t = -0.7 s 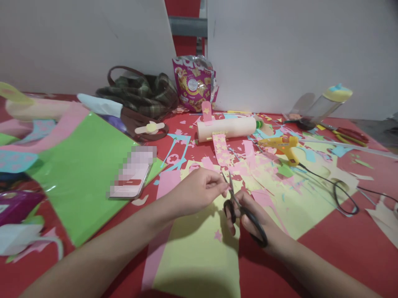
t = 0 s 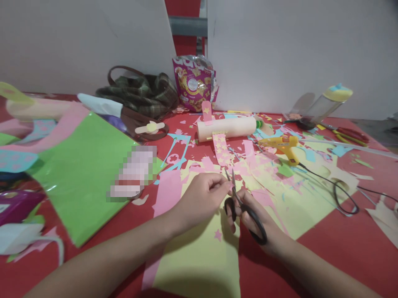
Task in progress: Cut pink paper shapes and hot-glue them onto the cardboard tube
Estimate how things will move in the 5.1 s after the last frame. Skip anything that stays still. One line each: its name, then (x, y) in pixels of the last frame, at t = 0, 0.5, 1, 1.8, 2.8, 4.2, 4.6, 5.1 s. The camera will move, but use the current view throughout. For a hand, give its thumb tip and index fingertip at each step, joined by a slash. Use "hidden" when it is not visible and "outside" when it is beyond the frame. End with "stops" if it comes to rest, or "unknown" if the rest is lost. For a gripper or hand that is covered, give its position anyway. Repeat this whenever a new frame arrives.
black-handled scissors: (239, 205) (238, 204) (237, 204) (249, 191) (241, 201) stops
small pink paper shape: (230, 188) (231, 187) (232, 188) (236, 196) (228, 210) hidden hidden hidden
left hand: (232, 183)/(224, 200) (233, 185)/(229, 202) (234, 185)/(229, 203) (234, 190)/(228, 204) (216, 174)/(213, 179) (205, 201)/(207, 190) (204, 197)/(207, 193) (210, 186)/(209, 193)
right hand: (245, 214)/(242, 213) (242, 214)/(239, 213) (239, 214)/(240, 213) (239, 198)/(252, 196) (231, 210)/(245, 201) (230, 212)/(241, 203) (230, 212)/(242, 203) (230, 209)/(243, 201)

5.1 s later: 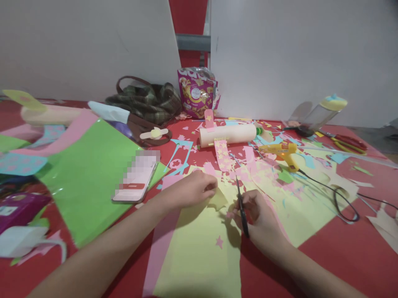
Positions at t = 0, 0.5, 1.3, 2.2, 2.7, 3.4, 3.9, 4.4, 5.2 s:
black-handled scissors: (241, 207) (251, 204) (252, 203) (245, 204) (242, 203) (255, 196) (244, 207) (242, 210) (242, 210)
yellow paper scrap: (218, 199) (236, 195) (239, 199) (236, 205) (235, 203) (236, 189) (223, 157) (236, 171) (237, 174)
left hand: (212, 191)/(211, 198) (227, 194)/(228, 195) (241, 206)/(240, 205) (229, 213)/(238, 212) (234, 212)/(238, 217) (232, 191)/(231, 195) (220, 164)/(219, 169) (231, 180)/(231, 185) (236, 182)/(233, 190)
right hand: (232, 215)/(245, 206) (240, 209)/(254, 202) (242, 208)/(256, 199) (244, 212)/(253, 206) (245, 211)/(255, 210) (246, 199)/(260, 196) (237, 211)/(245, 209) (235, 214)/(243, 212) (234, 214)/(243, 213)

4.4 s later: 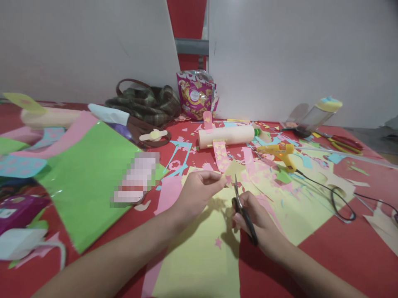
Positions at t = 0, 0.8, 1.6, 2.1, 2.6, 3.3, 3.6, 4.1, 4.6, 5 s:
black-handled scissors: (241, 209) (240, 210) (240, 210) (239, 211) (237, 213) (231, 221) (231, 221) (243, 210) (247, 207) (258, 198)
yellow paper scrap: (234, 171) (235, 174) (237, 176) (236, 176) (233, 182) (220, 193) (219, 194) (218, 197) (231, 217) (232, 198)
left hand: (229, 180)/(229, 185) (234, 182)/(232, 190) (235, 184)/(232, 192) (230, 184)/(226, 191) (227, 189)/(223, 195) (211, 197)/(207, 201) (209, 197)/(207, 202) (215, 199)/(213, 205) (228, 221)/(229, 224) (226, 198)/(230, 201)
right hand: (234, 214)/(242, 212) (233, 213)/(242, 213) (238, 213)/(241, 213) (232, 216)/(241, 214) (232, 219)/(239, 216) (226, 232)/(235, 223) (227, 233)/(237, 222) (232, 221)/(245, 208) (231, 221)/(249, 203) (242, 202)/(257, 195)

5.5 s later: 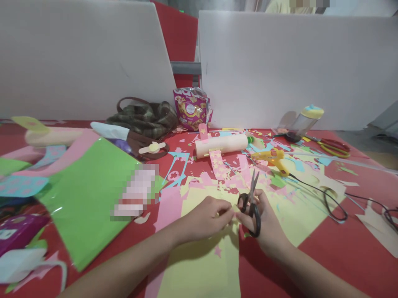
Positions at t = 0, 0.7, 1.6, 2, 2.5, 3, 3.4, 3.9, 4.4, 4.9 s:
black-handled scissors: (251, 205) (237, 219) (235, 216) stops
yellow paper scrap: (235, 211) (222, 186) (224, 190) (225, 190) (226, 189) (227, 190) (225, 191) (223, 193) stops
left hand: (234, 212)/(223, 224) (220, 186)/(214, 203) (224, 192)/(214, 207) (224, 194)/(217, 208) (225, 192)/(219, 208) (225, 192)/(217, 207) (224, 192)/(217, 209) (223, 195)/(213, 208) (223, 196)/(213, 208) (226, 194)/(218, 211)
right hand: (236, 212)/(250, 203) (244, 229)/(236, 220) (245, 228)/(235, 219) (243, 223)/(235, 218) (241, 220)/(234, 218) (243, 224)/(235, 220) (241, 222)/(235, 220) (240, 224)/(235, 222) (240, 224)/(235, 224) (240, 220)/(234, 221)

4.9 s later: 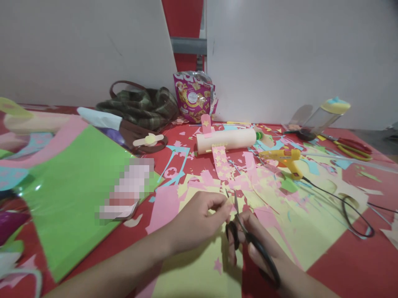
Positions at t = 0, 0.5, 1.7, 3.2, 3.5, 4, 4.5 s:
black-handled scissors: (243, 232) (243, 231) (240, 237) (259, 217) stops
yellow paper scrap: (231, 205) (233, 207) (232, 212) (241, 223) stops
left hand: (232, 204)/(221, 225) (234, 205)/(228, 230) (229, 212)/(223, 240) (237, 228)/(228, 245) (235, 231)/(227, 244) (236, 222)/(233, 238) (241, 225)/(242, 246)
right hand: (252, 244)/(242, 238) (248, 242)/(243, 240) (238, 247)/(238, 245) (240, 226)/(255, 216) (241, 228)/(255, 217) (240, 229)/(253, 217) (242, 223)/(256, 215)

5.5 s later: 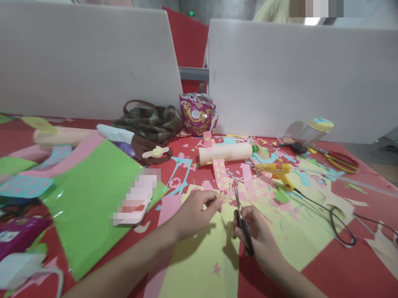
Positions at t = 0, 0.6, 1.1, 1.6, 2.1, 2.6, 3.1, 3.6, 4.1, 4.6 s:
black-handled scissors: (241, 222) (235, 214) (231, 214) (229, 216) (232, 218) (234, 221) (234, 221) (234, 221) (232, 223) (230, 223)
yellow paper scrap: (223, 198) (217, 173) (213, 173) (210, 171) (215, 177) (224, 189) (225, 190) (226, 190) (223, 190) (219, 191)
left hand: (222, 200)/(218, 215) (218, 174)/(213, 189) (214, 175)/(208, 190) (210, 172)/(205, 187) (215, 177)/(209, 194) (224, 191)/(216, 209) (226, 191)/(216, 209) (225, 192)/(216, 210) (220, 194)/(208, 208) (218, 195)/(205, 206)
right hand: (234, 227)/(244, 223) (235, 221)/(232, 216) (232, 220)/(232, 218) (227, 222)/(237, 219) (245, 239)/(232, 223) (245, 241)/(229, 227) (242, 237)/(230, 227) (240, 235)/(230, 227) (248, 243)/(231, 233) (245, 240)/(232, 233)

